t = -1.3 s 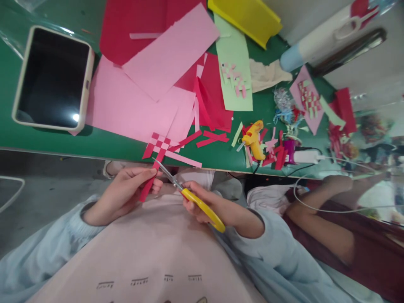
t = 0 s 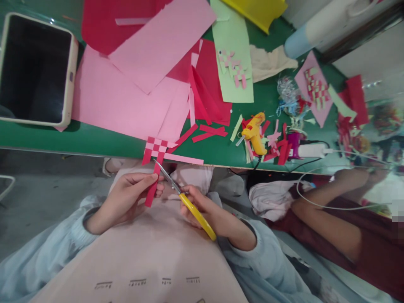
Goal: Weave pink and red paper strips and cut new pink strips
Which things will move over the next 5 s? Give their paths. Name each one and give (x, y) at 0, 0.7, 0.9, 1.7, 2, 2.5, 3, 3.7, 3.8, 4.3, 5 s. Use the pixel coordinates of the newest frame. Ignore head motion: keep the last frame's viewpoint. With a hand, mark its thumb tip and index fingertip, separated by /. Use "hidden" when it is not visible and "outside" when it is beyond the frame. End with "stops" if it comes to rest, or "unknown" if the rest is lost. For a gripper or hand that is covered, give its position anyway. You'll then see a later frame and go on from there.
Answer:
yellow and red handled scissors: (186, 202) (196, 185) (195, 182) (193, 181) (194, 180) (193, 178) (192, 179) (192, 180) stops
pink and red woven paper piece: (157, 148) (159, 149) (158, 148) (164, 153) (166, 155) (168, 156) (168, 158) (168, 157) (168, 157) (168, 155) (168, 153)
red paper strip offcut: (151, 193) (127, 191) (121, 188) (123, 186) (127, 184) hidden hidden hidden hidden hidden hidden
left hand: (162, 176)/(162, 182) (152, 175)/(148, 182) (147, 173)/(143, 182) (150, 175)/(146, 183) (149, 175)/(145, 183) (148, 173)/(140, 181) (146, 176)/(140, 180) (148, 175)/(141, 180) (148, 174)/(142, 179) stops
right hand: (178, 210)/(177, 197) (192, 199)/(186, 185) (190, 193)/(185, 183) (190, 189)/(185, 181) (191, 187)/(185, 181) (191, 187)/(184, 179) (192, 188)/(185, 181) (192, 190)/(186, 183) (191, 190)/(186, 183) (188, 189)/(185, 184) (187, 189)/(186, 186)

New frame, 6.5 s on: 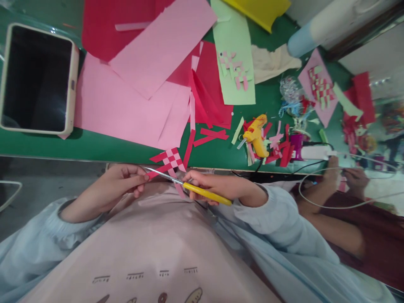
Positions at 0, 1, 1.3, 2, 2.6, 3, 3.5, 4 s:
yellow and red handled scissors: (191, 187) (191, 180) (191, 177) (193, 178) (196, 185) (205, 195) (219, 194) (210, 203)
pink and red woven paper piece: (172, 160) (169, 154) (168, 153) (169, 146) (176, 152) (171, 152) (169, 155) (184, 182)
red paper strip offcut: hidden (145, 174) (143, 175) (140, 125) (154, 111) stops
pink paper strip offcut: hidden hidden hidden hidden hidden hidden (196, 143) (200, 153)
left hand: (156, 180)/(147, 186) (154, 176)/(145, 182) (153, 176)/(143, 182) (152, 126)/(150, 128) (174, 150)/(178, 148) (170, 153)/(168, 154) (174, 150)/(168, 154) (186, 173)/(180, 174)
right hand: (186, 192)/(186, 189) (189, 185)/(187, 182) (189, 183)/(186, 181) (190, 189)/(185, 179) (190, 197)/(186, 183) (205, 207)/(199, 195) (216, 205)/(207, 189) (216, 213)/(198, 200)

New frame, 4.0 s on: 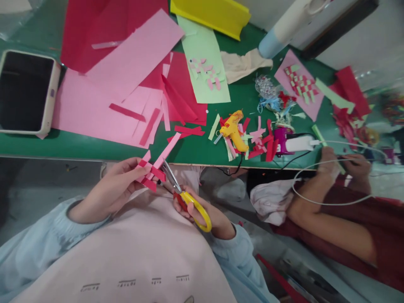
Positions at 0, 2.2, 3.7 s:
pink and red woven paper piece: (149, 173) (153, 188) (151, 190)
pink paper strip offcut: (169, 147) (170, 157) (171, 162)
left hand: (155, 166)/(150, 168) (166, 178)/(158, 184) (167, 183)/(160, 186)
right hand: (186, 205)/(174, 196) (183, 209)/(178, 207) (181, 214)/(175, 201)

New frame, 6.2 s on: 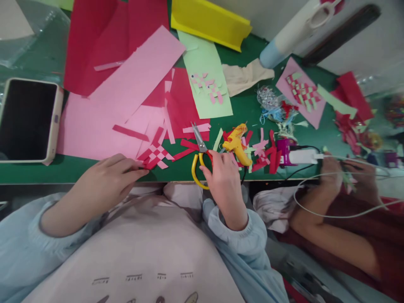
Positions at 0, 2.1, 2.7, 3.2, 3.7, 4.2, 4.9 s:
yellow and red handled scissors: (205, 158) (217, 179) stops
pink and red woven paper piece: (155, 154) (155, 154) (155, 154) (155, 154) (159, 151) (166, 143) (172, 146)

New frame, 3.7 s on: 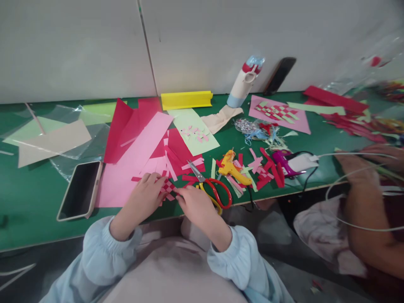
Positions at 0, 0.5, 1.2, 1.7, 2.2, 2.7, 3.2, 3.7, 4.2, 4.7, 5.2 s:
pink and red woven paper piece: (167, 190) (168, 182) (171, 182) (170, 183) (172, 182) (175, 188) (176, 191) (175, 192) (177, 197) (176, 198) (175, 195)
left hand: (164, 190)/(169, 181) (167, 182)/(163, 174) (179, 187)/(170, 177) (183, 188)/(173, 178) (174, 185)/(171, 187) (175, 188)/(172, 193) (174, 188)/(168, 196) (174, 188)/(171, 193) (176, 193)/(175, 193) (173, 194)/(174, 194) (172, 191)/(170, 191)
right hand: (178, 196)/(174, 193) (179, 184)/(180, 183) (175, 181)/(179, 180) (174, 183)/(178, 182) (176, 183)/(179, 181) (178, 184)/(180, 179) (177, 186)/(180, 184) (175, 187)/(181, 187) (171, 195)/(178, 194) (171, 195)/(178, 194) (176, 190)/(182, 188)

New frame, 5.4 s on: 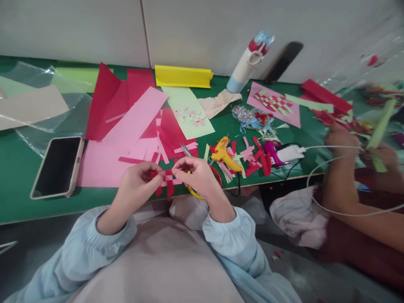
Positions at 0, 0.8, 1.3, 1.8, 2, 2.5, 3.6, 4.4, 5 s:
pink and red woven paper piece: (167, 178) (165, 174) (164, 170) (165, 171) (166, 171) (171, 172) (169, 173) (170, 177) (171, 172)
left hand: (163, 176)/(162, 177) (161, 167)/(158, 171) (158, 163)/(155, 168) (160, 164)/(157, 169) (161, 165)/(158, 169) (163, 178)/(162, 177) (156, 176)/(158, 186) (162, 176)/(159, 187) (171, 177)/(163, 183)
right hand: (171, 172)/(174, 172) (171, 170)/(176, 168) (171, 177)/(177, 177) (168, 180)/(174, 181) (169, 180)/(175, 181) (179, 173)/(178, 168) (184, 183)/(180, 194) (175, 171)/(177, 174) (175, 170)/(178, 171)

